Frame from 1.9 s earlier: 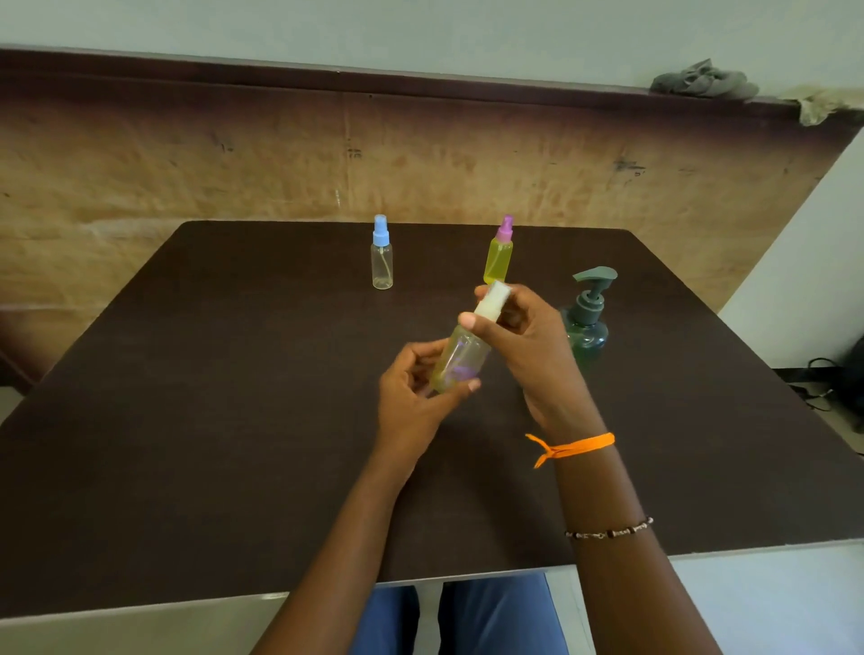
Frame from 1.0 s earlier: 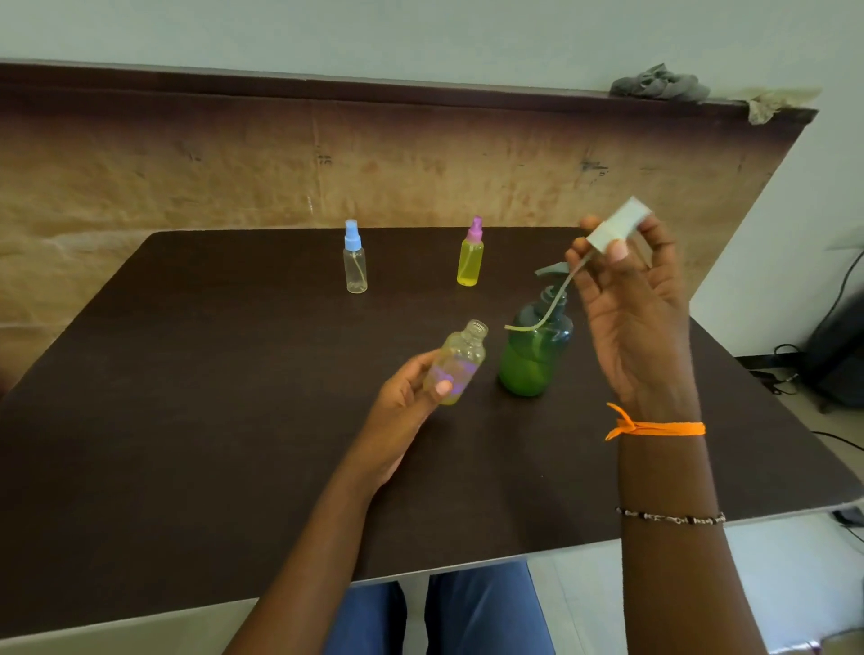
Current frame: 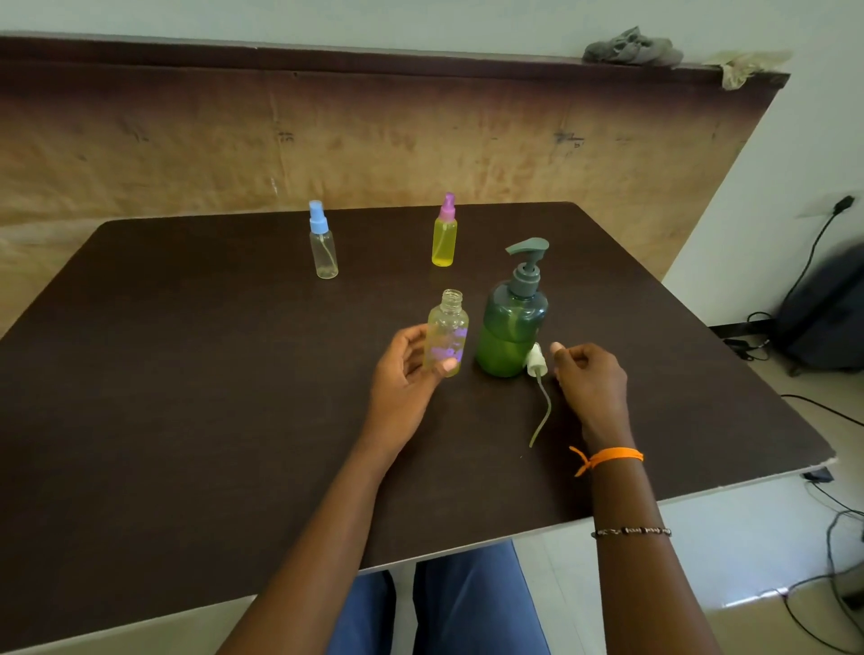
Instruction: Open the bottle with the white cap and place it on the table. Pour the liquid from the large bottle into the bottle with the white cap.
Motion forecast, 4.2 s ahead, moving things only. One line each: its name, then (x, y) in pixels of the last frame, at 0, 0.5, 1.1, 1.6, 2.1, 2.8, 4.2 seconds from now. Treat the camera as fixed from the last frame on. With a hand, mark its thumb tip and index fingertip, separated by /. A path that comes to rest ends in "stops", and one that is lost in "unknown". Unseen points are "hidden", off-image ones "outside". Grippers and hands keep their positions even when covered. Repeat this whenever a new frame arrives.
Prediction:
small clear bottle with purple print: (447, 334) (448, 329) (465, 288) (458, 292) (468, 282) (470, 281) (470, 274)
left hand: (454, 361)/(438, 327) (458, 354)/(442, 324) (478, 316)/(456, 280) (465, 321)/(445, 278) (472, 310)/(454, 263) (471, 309)/(459, 259) (469, 301)/(440, 244)
right hand: (556, 339)/(555, 360) (574, 278)/(561, 301) (496, 216)/(471, 224) (497, 218)/(475, 232) (501, 203)/(485, 255) (499, 221)/(491, 260) (490, 195)/(487, 261)

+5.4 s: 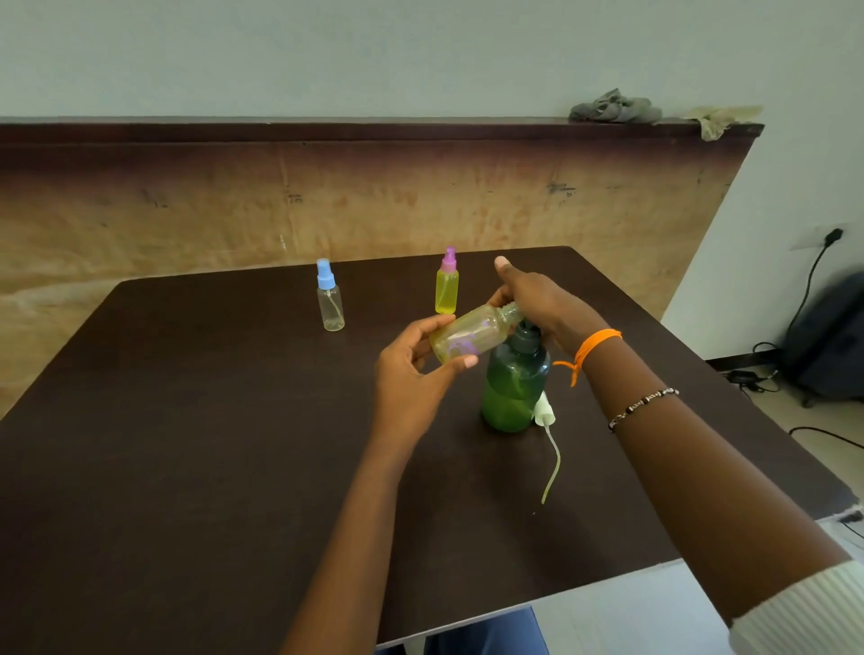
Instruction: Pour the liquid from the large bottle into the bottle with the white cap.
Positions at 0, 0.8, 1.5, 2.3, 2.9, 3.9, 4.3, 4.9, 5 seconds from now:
right hand: (499, 254)/(486, 315) (491, 256)/(487, 316) (492, 256)/(492, 314) (490, 271)/(495, 315) (489, 266)/(494, 318) (497, 283)/(495, 315) (497, 279)/(493, 316) (496, 270)/(496, 315) (490, 267)/(494, 315)

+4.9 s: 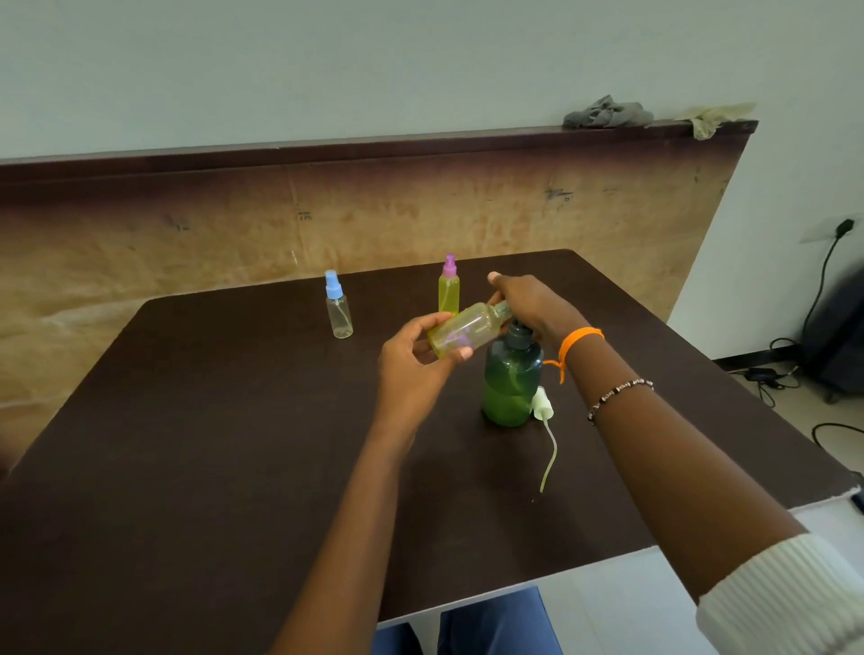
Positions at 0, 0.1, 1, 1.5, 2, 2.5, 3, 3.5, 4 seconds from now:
right hand: (489, 272)/(490, 314) (483, 269)/(488, 314) (494, 259)/(484, 318) (491, 268)/(486, 317) (489, 280)/(487, 310) (480, 287)/(489, 319) (488, 292)/(492, 316) stops

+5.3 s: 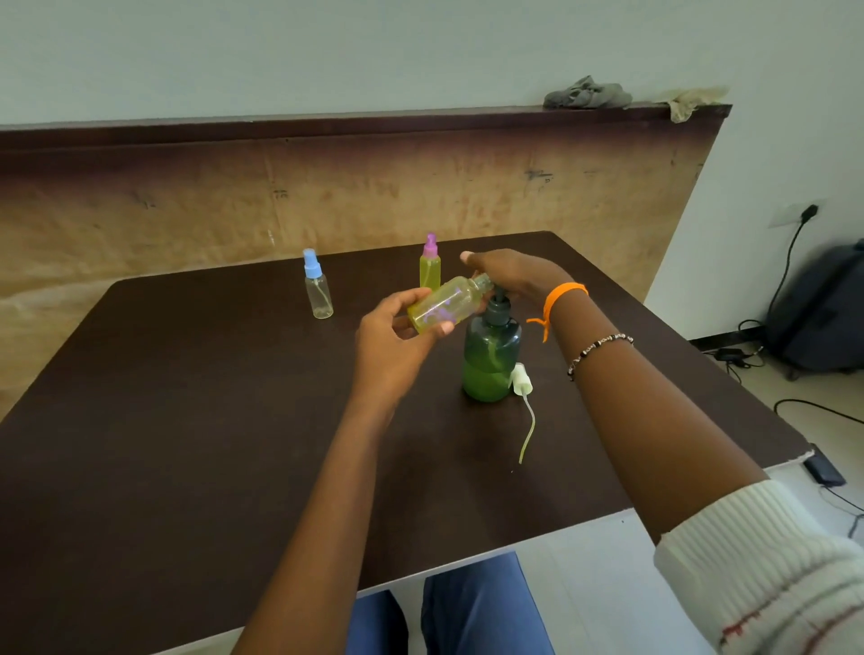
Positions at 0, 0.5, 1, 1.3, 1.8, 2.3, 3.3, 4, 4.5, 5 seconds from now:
right hand: (464, 255)/(469, 286) (471, 257)/(470, 280) (467, 255)/(467, 285) (477, 266)/(465, 286) (479, 274)/(474, 279) (487, 288)/(477, 302) (482, 278)/(479, 281) (477, 263)/(477, 285) (473, 253)/(472, 287) (464, 258)/(468, 291)

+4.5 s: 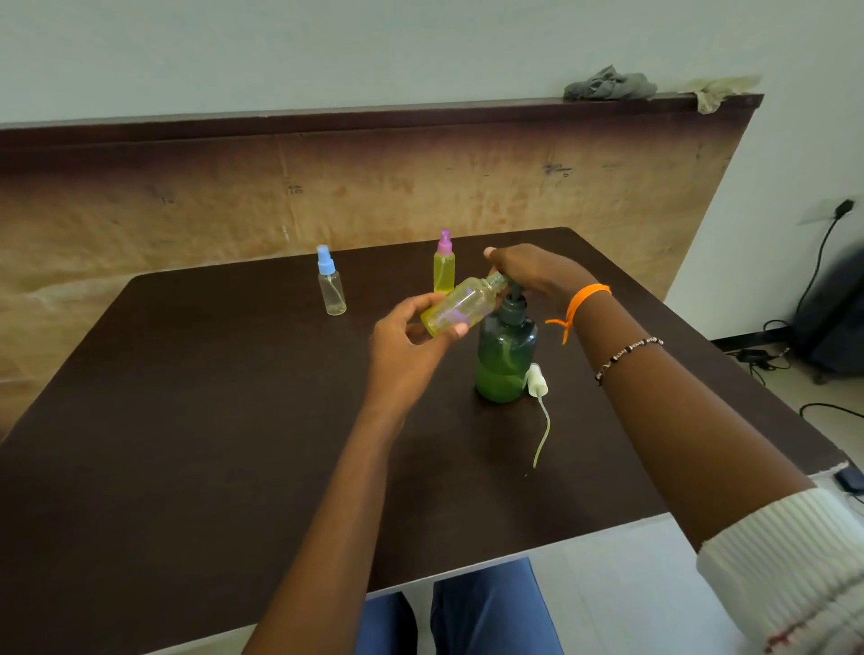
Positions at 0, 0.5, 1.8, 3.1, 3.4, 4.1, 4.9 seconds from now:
right hand: (488, 250)/(487, 285) (479, 255)/(483, 289) (491, 265)/(485, 275) (492, 261)/(488, 280) (502, 269)/(500, 273) (487, 255)/(487, 283) (489, 268)/(485, 287)

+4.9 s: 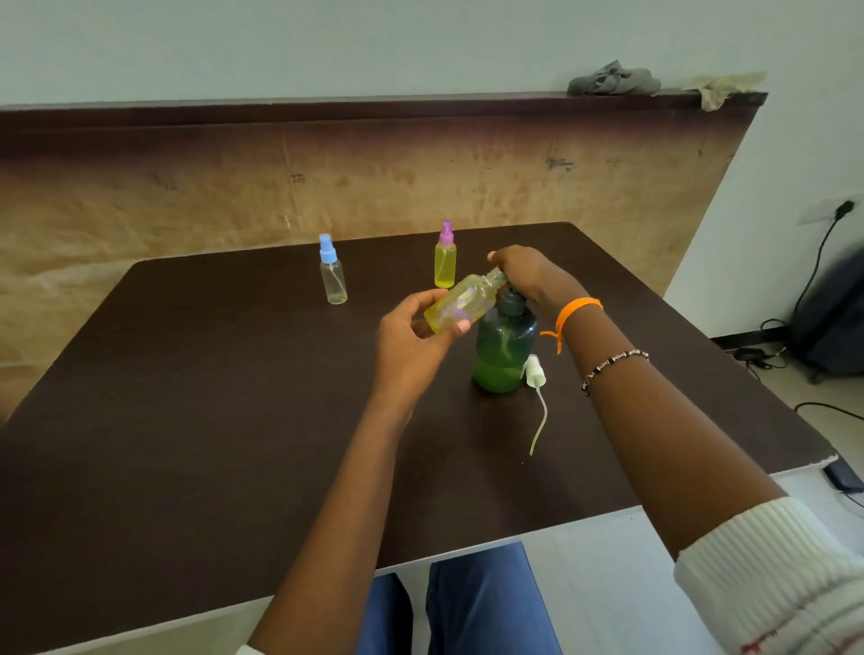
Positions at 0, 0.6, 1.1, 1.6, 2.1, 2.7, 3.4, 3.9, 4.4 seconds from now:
right hand: (491, 259)/(486, 277) (504, 259)/(500, 258) (499, 256)/(489, 270) (491, 253)/(486, 276) (495, 248)/(493, 275) (500, 269)/(490, 285) (506, 277)/(500, 296) (507, 273)/(500, 288) (502, 262)/(494, 269)

